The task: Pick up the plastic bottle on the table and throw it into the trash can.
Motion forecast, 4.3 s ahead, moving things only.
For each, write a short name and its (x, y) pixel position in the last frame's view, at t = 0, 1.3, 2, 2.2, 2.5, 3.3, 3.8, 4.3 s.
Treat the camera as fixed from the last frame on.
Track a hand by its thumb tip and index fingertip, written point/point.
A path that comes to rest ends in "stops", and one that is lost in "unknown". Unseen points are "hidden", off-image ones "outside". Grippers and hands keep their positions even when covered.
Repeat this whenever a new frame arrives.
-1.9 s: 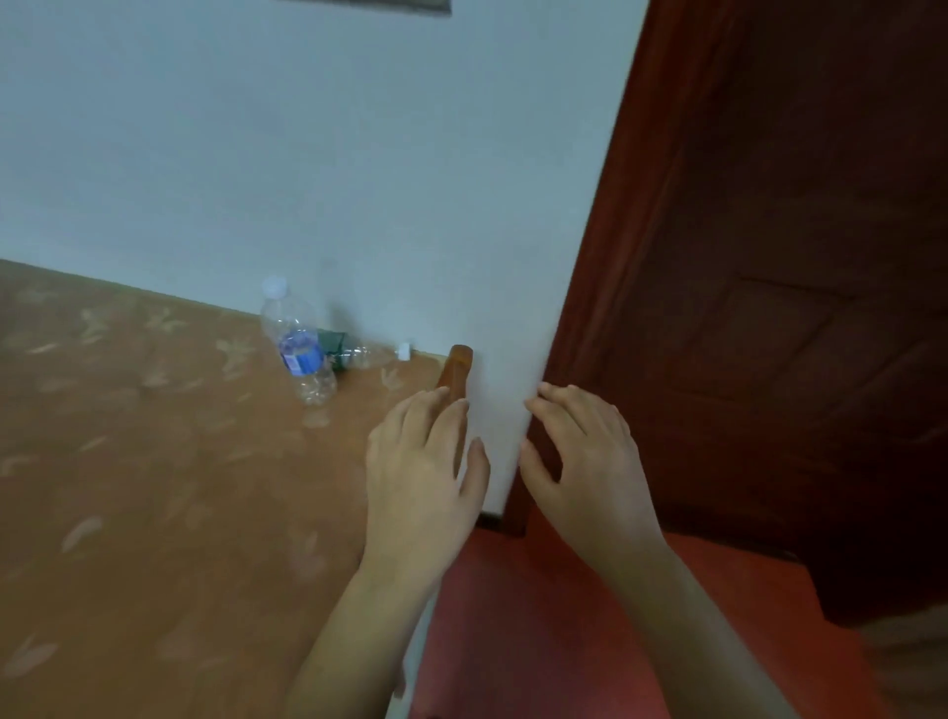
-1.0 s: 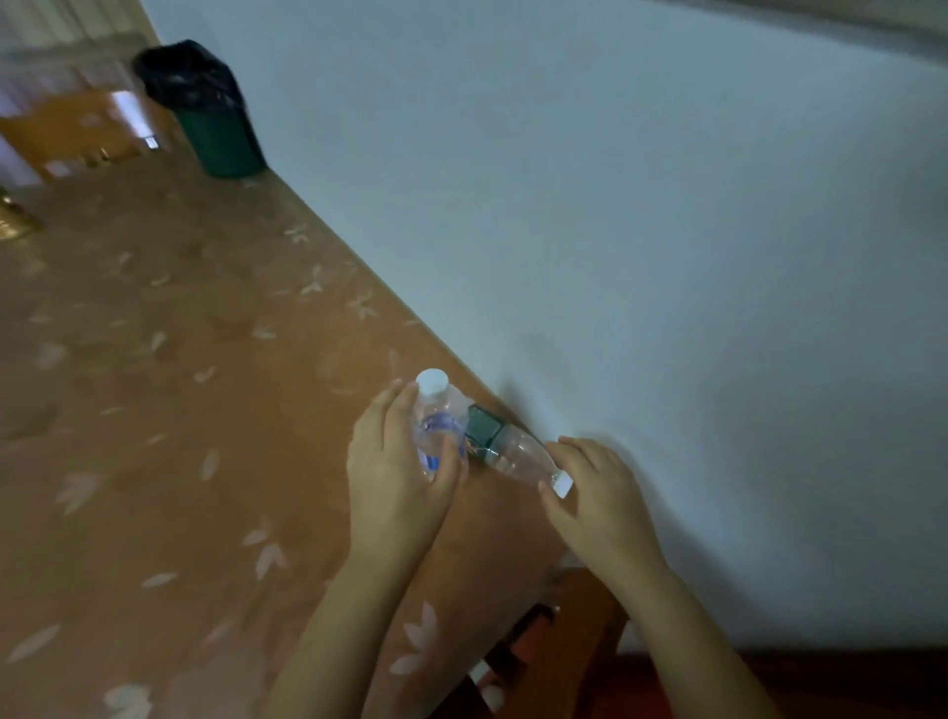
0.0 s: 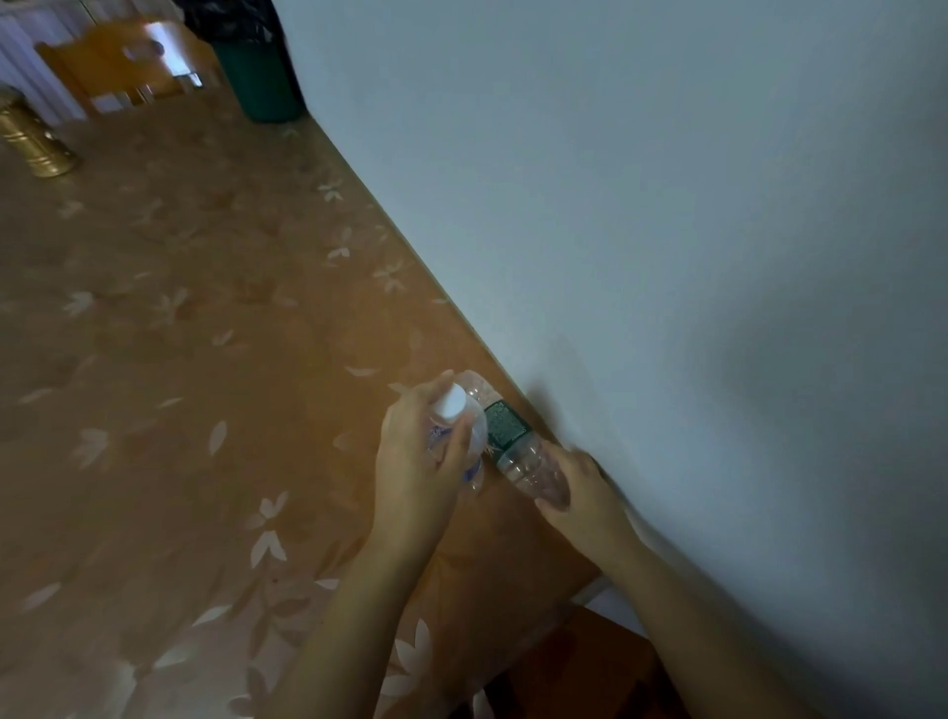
clear plastic bottle with blue label: (461, 434) (377, 568) outside outside hidden hidden hidden outside
clear plastic bottle with green label: (514, 440) (430, 456) outside hidden hidden hidden hidden outside
left hand: (467, 412)/(455, 373) (331, 562)/(290, 529) unknown
right hand: (534, 496)/(539, 436) (468, 521)/(483, 461) unknown

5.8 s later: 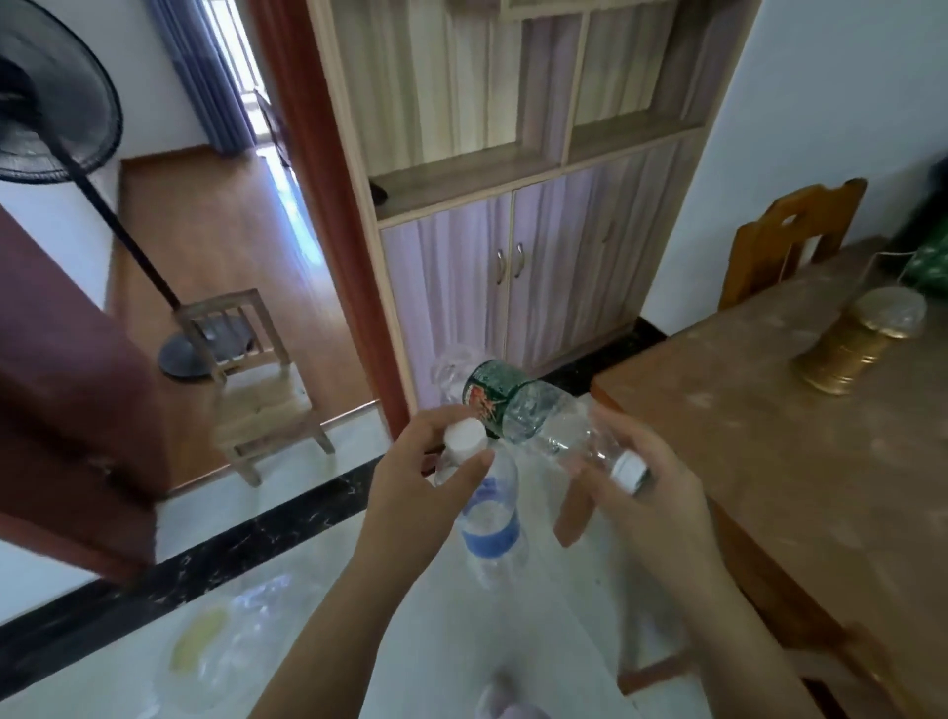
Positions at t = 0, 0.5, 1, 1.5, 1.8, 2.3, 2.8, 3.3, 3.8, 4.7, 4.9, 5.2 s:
clear plastic bottle with blue label: (484, 501) (518, 303) (512, 196) (614, 151) (675, 125) (758, 91) (830, 75) (943, 57) outside outside outside outside
clear plastic bottle with green label: (533, 415) (558, 260) (542, 152) (647, 113) (715, 87) (794, 42) (870, 13) outside outside outside outside outside
left hand: (489, 452)/(479, 416) (523, 283)/(522, 253) (526, 188)/(527, 161) (630, 143)/(637, 124) (691, 116)/(702, 101) (774, 79)/(788, 67) (850, 61)/(866, 50) outside outside outside outside outside
right hand: (569, 462)/(592, 416) (579, 305)/(598, 275) (554, 193)/(575, 170) (652, 160)/(678, 146) (715, 145)/(743, 131) (796, 118)/(828, 103) (877, 95)/(914, 82) outside outside outside outside outside

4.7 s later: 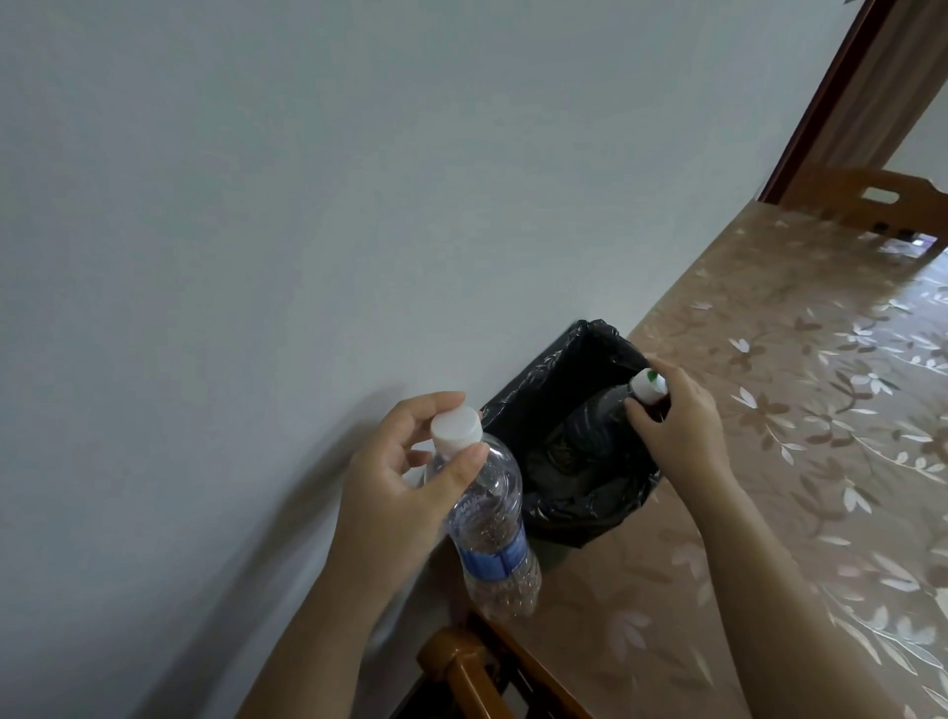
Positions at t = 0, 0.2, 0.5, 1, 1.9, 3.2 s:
clear plastic bottle with blue label: (486, 519) (481, 515) (483, 507) (510, 442) (549, 444) (528, 475)
clear plastic bottle with green label: (592, 431) (601, 437) (625, 430) stops
left hand: (486, 450)/(469, 397) (478, 444)/(463, 389) (476, 424)/(460, 366) (487, 338)/(458, 273) (557, 430)/(536, 398) (537, 479)/(526, 445)
right hand: (627, 399)/(647, 358) (640, 408)/(666, 363) (646, 436)/(678, 390) (612, 485)/(639, 443) stops

